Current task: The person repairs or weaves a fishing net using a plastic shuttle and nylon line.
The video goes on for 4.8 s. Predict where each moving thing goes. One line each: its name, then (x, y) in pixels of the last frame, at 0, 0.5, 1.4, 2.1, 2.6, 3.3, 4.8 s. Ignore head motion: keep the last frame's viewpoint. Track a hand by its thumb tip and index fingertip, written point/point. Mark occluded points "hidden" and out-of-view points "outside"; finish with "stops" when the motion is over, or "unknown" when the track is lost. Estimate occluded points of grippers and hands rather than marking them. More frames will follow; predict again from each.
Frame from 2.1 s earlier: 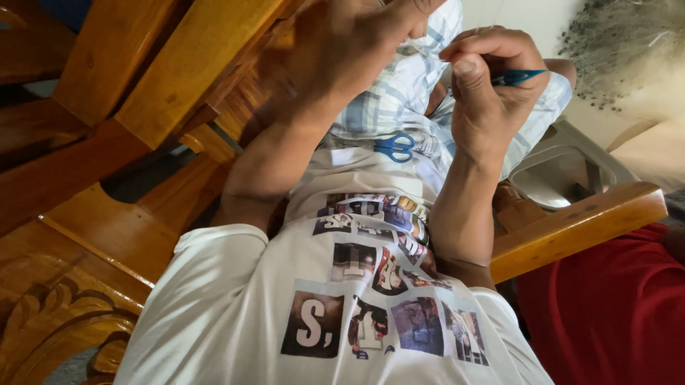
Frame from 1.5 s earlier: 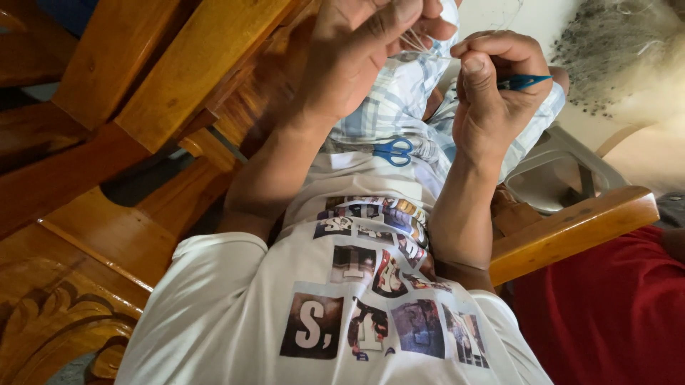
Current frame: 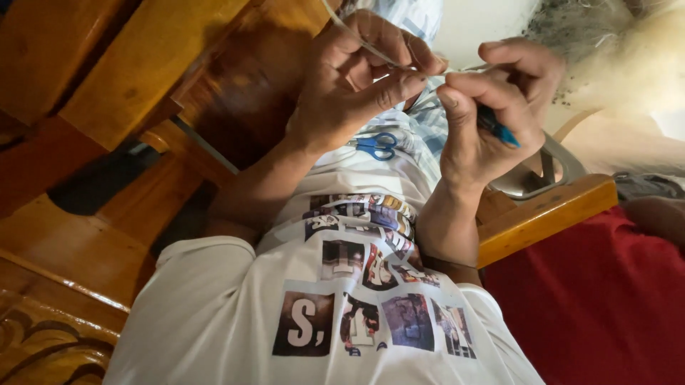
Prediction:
blue plastic netting shuttle: (490, 122) (488, 119) (509, 105) (471, 132) (536, 173) (493, 180) (506, 137)
nylon fishing net with white edge line: (387, 58) (384, 56) (375, 40) (360, 51) (356, 79) (371, 93) (358, 69)
left hand: (415, 92)/(397, 61) (418, 91)/(398, 61) (417, 79)/(400, 51) (406, 76)/(388, 57) (415, 100)/(393, 89) (427, 110)/(403, 106) (399, 81)/(375, 69)
right hand: (443, 82)/(453, 74) (433, 78)/(445, 72) (447, 65)/(462, 62) (427, 81)/(423, 79) (515, 131)/(482, 83) (452, 125)/(451, 121) (457, 90)/(463, 82)

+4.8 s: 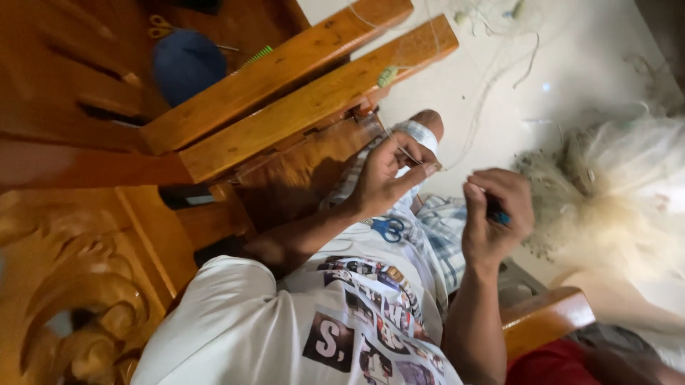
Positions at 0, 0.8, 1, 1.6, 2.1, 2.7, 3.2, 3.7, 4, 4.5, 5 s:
blue plastic netting shuttle: (498, 215) (476, 186) (478, 186) (476, 190) (475, 194) (476, 188) (456, 196) (471, 175) (459, 178) (466, 186) (450, 183)
nylon fishing net with white edge line: (407, 155) (405, 140) (406, 141) (411, 148) (412, 151) (413, 164) (417, 168) (408, 160) (418, 157) (427, 162) (427, 160)
left hand: (432, 168)/(417, 158) (425, 161)/(415, 147) (427, 164)/(414, 148) (429, 167)/(418, 148) (435, 173)/(419, 154) (436, 185)/(425, 171) (441, 198)/(432, 182) (446, 191)/(431, 179) (445, 193)/(430, 174) (444, 191)/(433, 172) (441, 188)/(432, 169)
right hand: (469, 178)/(472, 176) (452, 163)/(457, 160) (454, 160)/(460, 156) (451, 162)/(456, 160) (448, 164)/(454, 162) (465, 182)/(469, 177) (452, 199)/(459, 191) (395, 232)/(405, 227) (464, 189)/(461, 178) (473, 181)/(477, 180) (462, 181)/(460, 177)

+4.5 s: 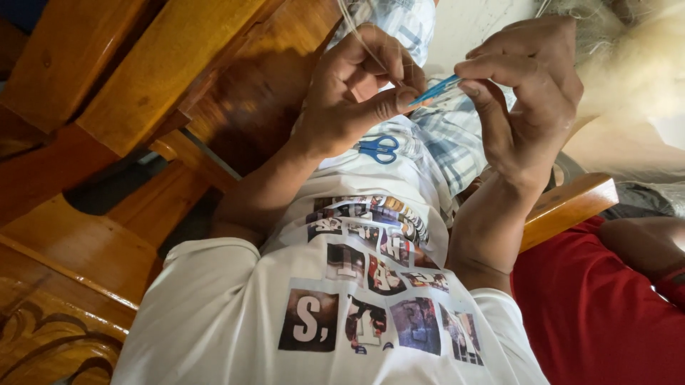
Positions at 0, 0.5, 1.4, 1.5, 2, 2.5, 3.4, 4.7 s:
blue plastic netting shuttle: (445, 84) (421, 88) (443, 124) (441, 121) (466, 119) (446, 105) (444, 101) (479, 103)
nylon fishing net with white edge line: (380, 64) (381, 59) (371, 63) (371, 62) (354, 48) (376, 60) (375, 65) (377, 72)
left hand: (413, 103)/(391, 78) (410, 97)/(390, 72) (413, 91)/(386, 71) (413, 88)/(388, 71) (402, 74)/(384, 60) (414, 86)/(393, 67) (419, 91)/(397, 75) (422, 91)/(399, 83)
right hand: (455, 75)/(461, 72) (438, 80)/(433, 74) (438, 139)/(460, 114) (439, 126)/(469, 100) (467, 136)/(457, 99) (444, 117)/(454, 79) (444, 113)/(456, 91) (466, 115)/(446, 88)

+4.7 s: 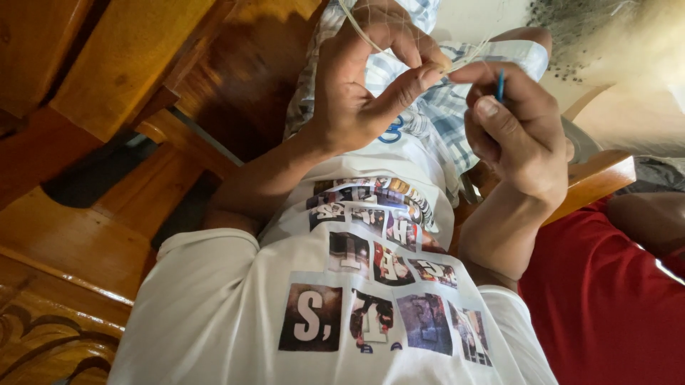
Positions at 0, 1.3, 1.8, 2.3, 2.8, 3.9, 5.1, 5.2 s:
blue plastic netting shuttle: (500, 88) (452, 83) (478, 86) (519, 160) (523, 118) (515, 97) (551, 62) (556, 69)
nylon fishing net with white edge line: (385, 51) (384, 53) (383, 53) (378, 78) (389, 74) (396, 46) (386, 42) (391, 47)
left hand: (437, 75)/(412, 66) (434, 75)/(410, 64) (433, 76)/(413, 67) (436, 84)/(419, 95) (435, 103)/(423, 107) (440, 79)/(434, 40) (416, 64)/(398, 52) (421, 74)/(402, 61)
right hand: (485, 101)/(463, 69) (457, 96)/(457, 61) (491, 93)/(507, 46) (556, 223)/(566, 207) (504, 111)/(506, 101) (464, 72)/(478, 73) (527, 63)/(520, 42) (527, 81)/(518, 62)

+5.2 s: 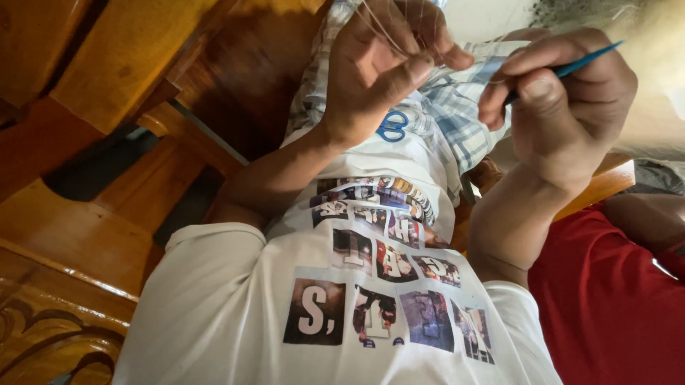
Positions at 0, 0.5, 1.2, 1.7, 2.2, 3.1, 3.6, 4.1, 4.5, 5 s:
blue plastic netting shuttle: (563, 71) (582, 57) (590, 44) (604, 88) (631, 76) (491, 141) (461, 93) (454, 140) (532, 119) (599, 88)
nylon fishing net with white edge line: (400, 45) (404, 54) (406, 48) (392, 49) (393, 62) (411, 63) (408, 64) (424, 48) (419, 32) (393, 31)
left hand: (430, 72)/(412, 59) (434, 88)/(411, 68) (439, 75)/(418, 57) (435, 74)/(412, 58) (439, 82)/(427, 71) (440, 94)/(443, 98) (433, 88)/(431, 102) (453, 81)/(457, 92) (464, 57)/(440, 67) (433, 46)/(432, 51)
right hand: (535, 82)/(526, 63) (556, 66)/(550, 46) (577, 49)/(564, 37) (589, 93)/(575, 74) (618, 77)/(598, 56) (482, 154)/(460, 118) (467, 86)/(482, 80) (426, 218)/(400, 191) (532, 125)/(525, 99) (554, 79)/(561, 23)

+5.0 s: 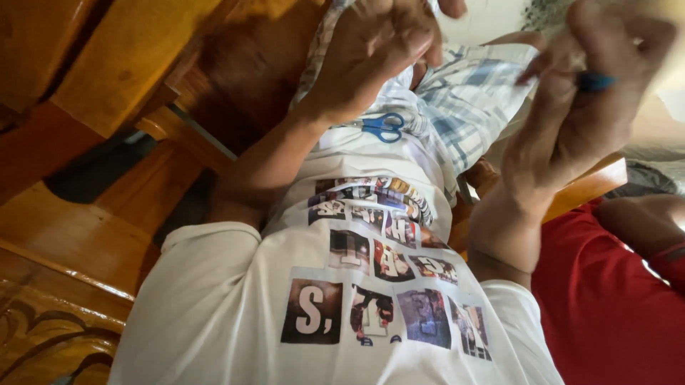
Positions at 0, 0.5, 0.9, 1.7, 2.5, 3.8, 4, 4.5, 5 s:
blue plastic netting shuttle: (592, 81) (568, 88) hidden hidden (488, 88) (451, 156) (457, 153) (499, 165) (551, 176)
nylon fishing net with white edge line: (385, 27) (376, 56) (395, 69) (429, 30) (401, 55) (436, 35) (448, 44) (444, 43) (415, 32)
left hand: (425, 41)/(424, 47) (423, 80)/(409, 86) (436, 103)/(411, 97) (466, 87)/(427, 53) (405, 114)/(421, 79) (447, 36)/(450, 53) (454, 17)/(489, 40) (459, 22)/(482, 22) (454, 68)/(454, 59)
right hand: (547, 73)/(553, 17) (563, 91)/(543, 41) (500, 41)/(487, 48) (354, 228)/(355, 253) (481, 96)/(504, 89) (443, 138)/(439, 106) (447, 133)/(444, 100) (455, 162)/(463, 131) (510, 179)/(508, 150)

